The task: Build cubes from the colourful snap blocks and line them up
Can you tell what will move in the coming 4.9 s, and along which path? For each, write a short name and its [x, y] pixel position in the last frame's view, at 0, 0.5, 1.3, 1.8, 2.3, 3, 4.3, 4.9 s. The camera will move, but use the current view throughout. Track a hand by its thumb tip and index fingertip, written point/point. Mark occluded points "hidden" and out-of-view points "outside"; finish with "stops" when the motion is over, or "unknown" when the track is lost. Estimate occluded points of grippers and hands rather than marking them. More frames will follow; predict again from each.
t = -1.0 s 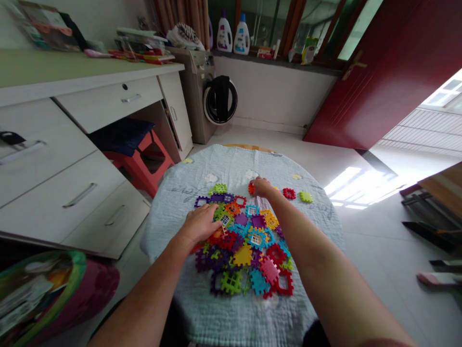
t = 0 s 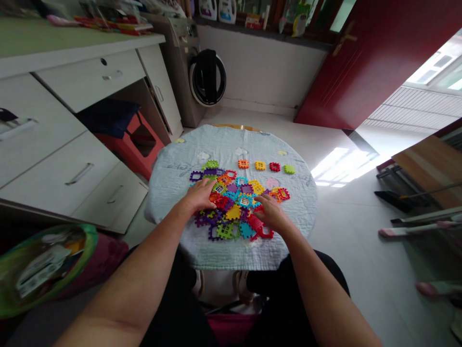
solid red snap block: [261, 213] [261, 213] [261, 213] [261, 213] [261, 213] [261, 213] [254, 219] [254, 221]
left hand: [214, 206]/[216, 182] [213, 189]/[215, 180] [222, 201]/[231, 196] [225, 193]/[229, 190] [220, 203]/[221, 198] [223, 189]/[226, 188] [209, 187]/[215, 186] [214, 187]/[219, 183]
right hand: [255, 211]/[252, 200] [256, 192]/[253, 194] [272, 191]/[268, 183] [293, 191]/[288, 186] [280, 197]/[279, 191] [268, 207]/[261, 202] [257, 227]/[252, 218] [258, 229]/[251, 219]

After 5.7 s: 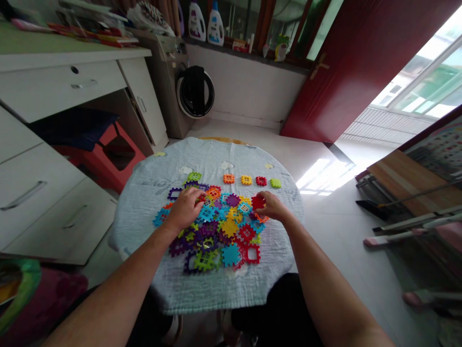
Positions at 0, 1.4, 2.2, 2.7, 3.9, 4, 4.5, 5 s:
solid red snap block: [258, 202] [260, 178] stops
solid yellow snap block: [229, 227] [229, 227] [229, 227] [228, 225] [259, 224] [259, 224] [256, 221] [248, 229]
left hand: [202, 201]/[207, 197] [197, 198]/[200, 193] [201, 216]/[205, 201] [201, 216]/[206, 210] [192, 208]/[191, 204] [186, 210]/[184, 202] [186, 215]/[185, 202] [195, 217]/[200, 199]
right hand: [256, 210]/[257, 200] [260, 185]/[260, 176] [248, 217]/[243, 204] [227, 242]/[219, 234] [269, 212]/[262, 207] [268, 214]/[263, 209] [259, 226]/[254, 218] [256, 229]/[245, 224]

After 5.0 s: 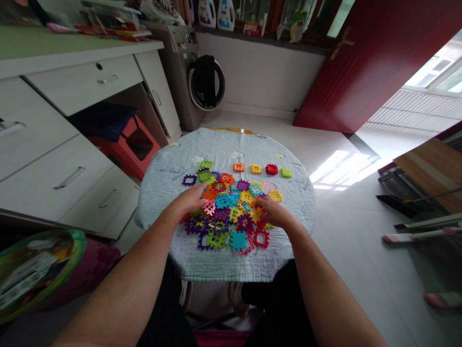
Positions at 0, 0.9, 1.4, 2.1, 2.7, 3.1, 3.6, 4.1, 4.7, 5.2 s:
solid yellow snap block: [256, 214] [257, 219] [260, 203] [275, 194] [282, 188] [285, 189] [268, 196] stops
left hand: [207, 201]/[211, 185] [204, 192]/[206, 185] [218, 192]/[221, 188] [243, 210]/[242, 208] [225, 197]/[227, 193] [213, 197]/[211, 189] [210, 193]/[209, 188] [209, 194]/[208, 186] stops
right hand: [264, 215]/[254, 210] [260, 227]/[253, 215] [262, 211]/[260, 199] [273, 200]/[277, 192] [279, 196]/[280, 186] [279, 195]/[281, 188] [270, 206]/[264, 190] [271, 203]/[262, 192] [269, 204]/[261, 190] [267, 204]/[263, 195]

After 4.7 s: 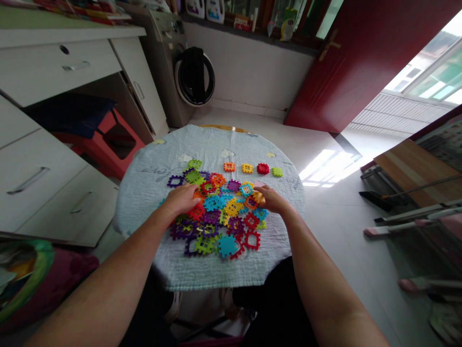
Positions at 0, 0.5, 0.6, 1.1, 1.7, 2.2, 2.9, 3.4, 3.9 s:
solid yellow snap block: [258, 199] [257, 199] [257, 199] [257, 200] [251, 166] stops
lime green snap block: [194, 165] [194, 165] [194, 165] [194, 165] [194, 165] [194, 165] [194, 165] [198, 172] [202, 181]
left hand: [198, 199]/[197, 190] [198, 199]/[198, 190] [198, 199]/[198, 191] [200, 194]/[198, 187] [198, 199]/[199, 192] [198, 200]/[199, 193] [198, 183]/[199, 181] [201, 177]/[201, 169] [194, 195]/[203, 196]
right hand: [260, 205]/[252, 190] [258, 205]/[254, 195] [258, 205]/[254, 196] [256, 206]/[253, 196] [250, 173]/[250, 163] [244, 173]/[244, 165] [243, 175]/[245, 160] [245, 218]/[239, 207] [249, 212]/[246, 205]

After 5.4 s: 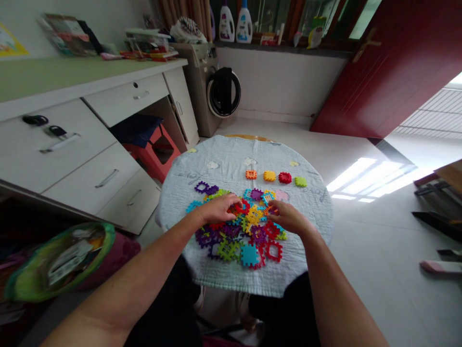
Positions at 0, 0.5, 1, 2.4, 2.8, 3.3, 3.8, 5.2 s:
purple frame snap block: [202, 187] [204, 187] [201, 187] [210, 186] [199, 188] [200, 189] [199, 188] [210, 179]
solid purple snap block: [212, 191] [212, 191] [212, 191] [214, 186] [195, 178] [198, 185] [198, 183] [210, 176]
left hand: [233, 214]/[242, 210] [209, 196]/[210, 190] [202, 193]/[201, 182] [214, 192]/[217, 187] [194, 179]/[199, 176] [198, 193]/[197, 179] [198, 192]/[200, 179] [210, 184]/[210, 174]

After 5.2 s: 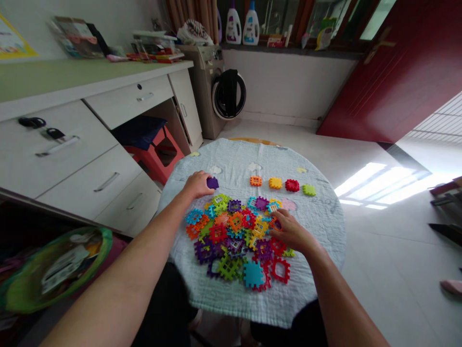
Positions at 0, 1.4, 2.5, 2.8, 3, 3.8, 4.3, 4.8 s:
purple frame snap block: [212, 185] [243, 180] stops
solid purple snap block: [212, 182] [243, 177] stops
left hand: [213, 191]/[213, 180] [238, 184]/[243, 174] [231, 202]/[236, 199] [216, 207]/[224, 199] [209, 212]/[218, 202] [213, 220]/[221, 203] [228, 214]/[233, 209] [230, 209]/[234, 207]
right hand: [272, 231]/[267, 218] [275, 229]/[270, 217] [273, 232]/[267, 219] [260, 229]/[252, 220] [251, 240]/[239, 230] [256, 228]/[247, 212] [254, 221]/[248, 217] [258, 214]/[260, 209]

